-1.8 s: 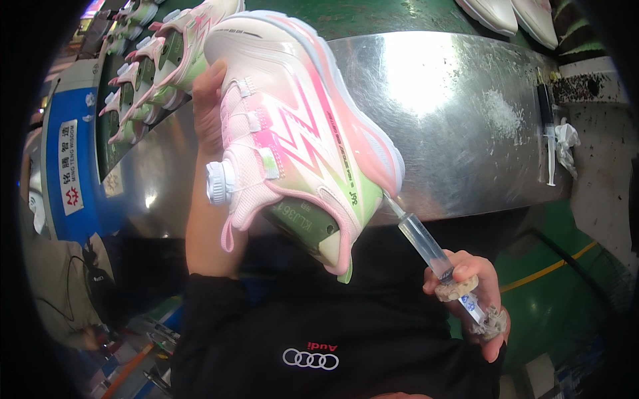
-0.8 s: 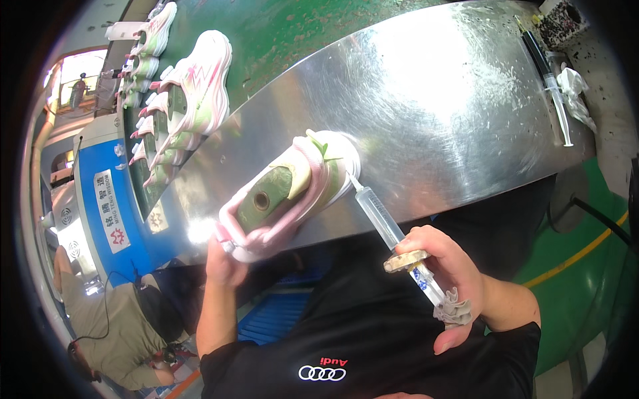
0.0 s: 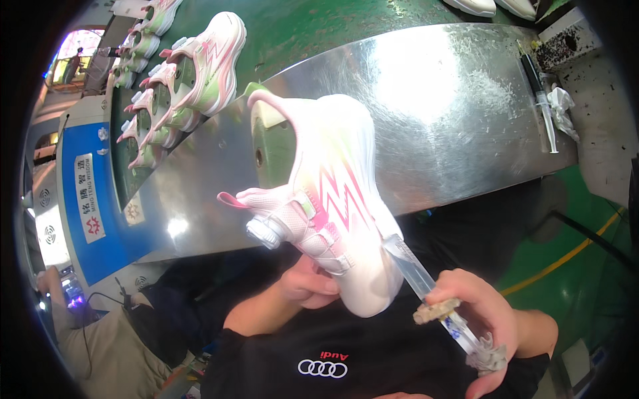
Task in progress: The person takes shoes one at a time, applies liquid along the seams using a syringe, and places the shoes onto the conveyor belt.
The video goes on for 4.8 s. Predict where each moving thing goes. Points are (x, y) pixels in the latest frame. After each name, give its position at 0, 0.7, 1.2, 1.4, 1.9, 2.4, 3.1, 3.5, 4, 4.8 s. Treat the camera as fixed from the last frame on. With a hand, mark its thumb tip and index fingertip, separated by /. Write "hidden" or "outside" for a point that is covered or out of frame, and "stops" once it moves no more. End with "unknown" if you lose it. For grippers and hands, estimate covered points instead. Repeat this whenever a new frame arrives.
clear syringe with padded plunger: (423, 286) (503, 331) (493, 321) (482, 317) (468, 306) (465, 304) (515, 190) (495, 186) (515, 150) (540, 146)
pink and white sneaker: (324, 199) (372, 181) (380, 169) (385, 161) (383, 150) (381, 148) (335, 190) outside stops
pink and white sneaker: (212, 65) (212, 65) (212, 65) (212, 65) (212, 65) (212, 65) (212, 65) (212, 65) (235, 43) (276, 116)
left hand: (329, 288)/(355, 230) (414, 250)/(437, 210) (430, 229)/(446, 193) (435, 223)/(450, 194) (438, 220)/(463, 187) (441, 220)/(463, 187) (316, 279)/(347, 211) (383, 50)/(391, 47) (231, 96)/(204, 77) (280, 197)/(224, 136)
right hand: outside/(429, 295) outside/(505, 360) outside/(479, 351) (429, 390)/(466, 341) (412, 367)/(450, 331) (411, 360)/(449, 327) (465, 274)/(516, 198) (462, 252)/(493, 182) (498, 219)/(508, 149) (584, 203)/(536, 130)

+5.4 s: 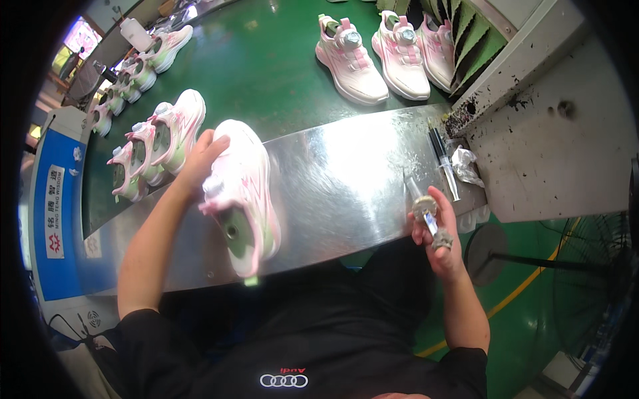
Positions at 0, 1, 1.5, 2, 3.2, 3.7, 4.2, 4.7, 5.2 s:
clear syringe with padded plunger: (422, 204) (335, 257) (335, 252) (351, 240) (374, 287) (370, 284) (351, 269) (336, 277) (336, 294)
pink and white sneaker: (243, 195) (258, 244) (260, 243) (264, 224) (268, 213) (260, 219) (247, 231) (247, 248) (264, 251)
left hand: (225, 139)/(227, 144) (252, 251)/(247, 185) (252, 254)/(244, 190) (232, 223)/(228, 162) (197, 166)/(236, 149) (204, 159)/(232, 148) (190, 208)/(206, 193) (202, 274)/(210, 253) (244, 320)/(254, 275)
right hand: (447, 260)/(431, 191) (499, 341)/(336, 250) (498, 326)/(334, 241) (479, 319)/(360, 230) (448, 345)/(381, 289) (441, 341)/(378, 283) (402, 343)/(355, 268) (370, 354)/(336, 275) (376, 378)/(338, 294)

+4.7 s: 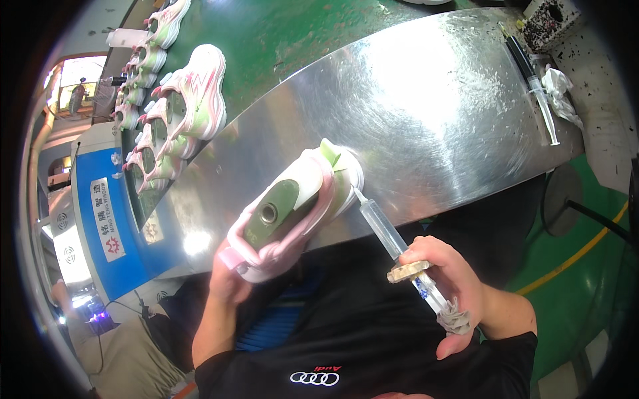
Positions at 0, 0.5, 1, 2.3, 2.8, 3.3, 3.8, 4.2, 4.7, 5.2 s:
clear syringe with padded plunger: (401, 254) (399, 280) (441, 347) (466, 340) (456, 329) (499, 186) (474, 137) (471, 129) (469, 133) (488, 149)
pink and white sneaker: (295, 209) (309, 216) (318, 225) (362, 182) (362, 171) (313, 220) outside stops
pink and white sneaker: (200, 92) (200, 92) (200, 92) (200, 92) (200, 92) (200, 92) (200, 92) (200, 92) (213, 97) (262, 147)
left hand: (241, 251)/(254, 221) (290, 302)/(305, 241) (349, 305)/(381, 255) (419, 246)/(437, 219) (416, 242)/(447, 207) (317, 308)/(353, 249) (341, 63)/(353, 53) (204, 140)/(183, 124) (198, 132)/(182, 113) (210, 169)/(197, 137)
right hand: (432, 358)/(401, 253) (431, 391)/(402, 284) outside/(439, 356) outside/(445, 365) (410, 379)/(436, 352) (448, 243)/(499, 173) (432, 197)/(475, 123) (431, 196)/(471, 123) (427, 194)/(470, 120) (454, 235)/(488, 135)

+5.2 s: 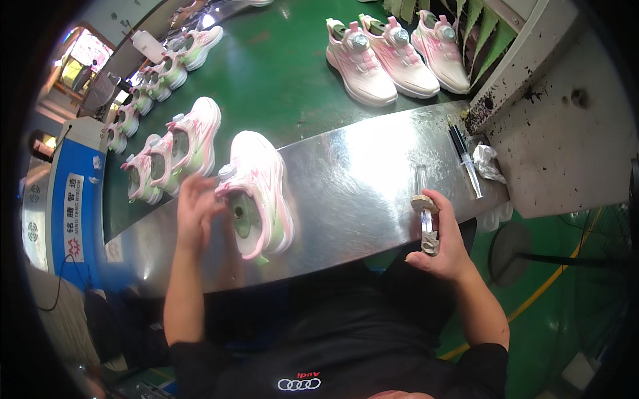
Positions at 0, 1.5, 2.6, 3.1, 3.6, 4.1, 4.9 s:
clear syringe with padded plunger: (423, 202) (361, 251) (371, 246) (370, 247) (380, 265) (391, 283) (385, 272)
pink and white sneaker: (256, 195) (288, 244) (269, 230) (260, 214) (262, 204) (263, 203) (278, 219)
left hand: (212, 201)/(202, 172) (286, 254)/(276, 189) (258, 237)/(258, 175) (237, 212)/(246, 159) (225, 192)/(256, 162) (217, 179)/(254, 159) (217, 177)/(242, 166)
right hand: (402, 260)/(424, 194) (501, 304)/(366, 243) (490, 318)/(376, 241) (464, 320)/(384, 240) (459, 325)/(390, 262) (457, 341)/(401, 283) (448, 333)/(390, 271)

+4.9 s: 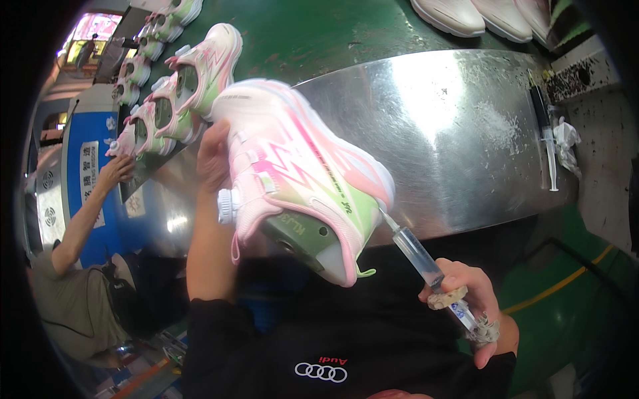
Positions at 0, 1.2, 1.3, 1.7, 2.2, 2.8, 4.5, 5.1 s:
clear syringe with padded plunger: (433, 276) (403, 290) (398, 300) (438, 358) (477, 378) (469, 359) (500, 171) (497, 168)
pink and white sneaker: (300, 180) (315, 210) (318, 213) (337, 220) (374, 213) (387, 191) (376, 125) outside
left hand: (220, 122)/(257, 105) (270, 293)/(298, 241) (284, 301)/(314, 249) (347, 305)/(385, 266) (405, 287)/(431, 253) (425, 261)/(448, 234) (342, 213)/(365, 157) (213, 123)/(198, 108)
right hand: (479, 370)/(442, 280) (411, 391)/(402, 292) outside/(398, 303) outside/(436, 368) outside/(474, 397) outside/(448, 385) (451, 221)/(498, 166) (450, 215)/(499, 160)

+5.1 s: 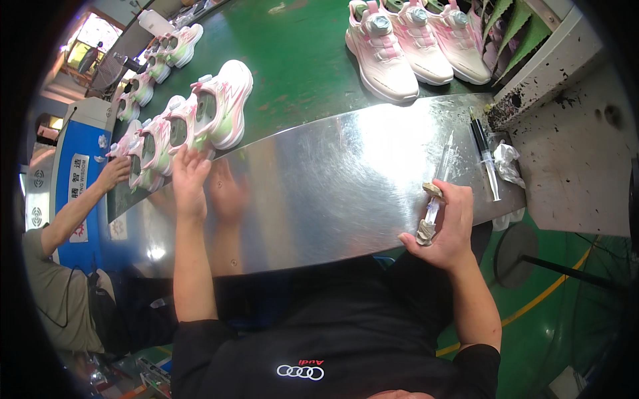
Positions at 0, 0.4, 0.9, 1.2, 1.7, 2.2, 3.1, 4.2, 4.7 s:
clear syringe with padded plunger: (437, 190) (439, 190) (435, 191) (434, 195) (436, 198) (451, 220) (453, 213) (444, 263) (416, 272)
pink and white sneaker: (381, 55) (381, 55) (381, 55) (381, 55) (381, 55) (367, 63) (342, 210) (284, 255) (289, 257)
pink and white sneaker: (224, 105) (221, 102) (290, 103) (244, 94) (243, 105) stops
left hand: (207, 160)/(194, 145) (230, 116)/(207, 93) (275, 123)/(264, 93) (216, 112)/(214, 100) (353, 55)/(374, 22) (337, 48)/(351, 35) (297, 233)/(318, 183) (244, 289)/(238, 232) (249, 290)/(245, 232)
right hand: (403, 232)/(437, 182) (402, 230)/(439, 183) (401, 231)/(437, 183) (402, 232)/(436, 185) (405, 249)/(438, 195) (420, 273)/(454, 214) (427, 267)/(454, 197) (478, 343)/(452, 259) (483, 335)/(429, 268)

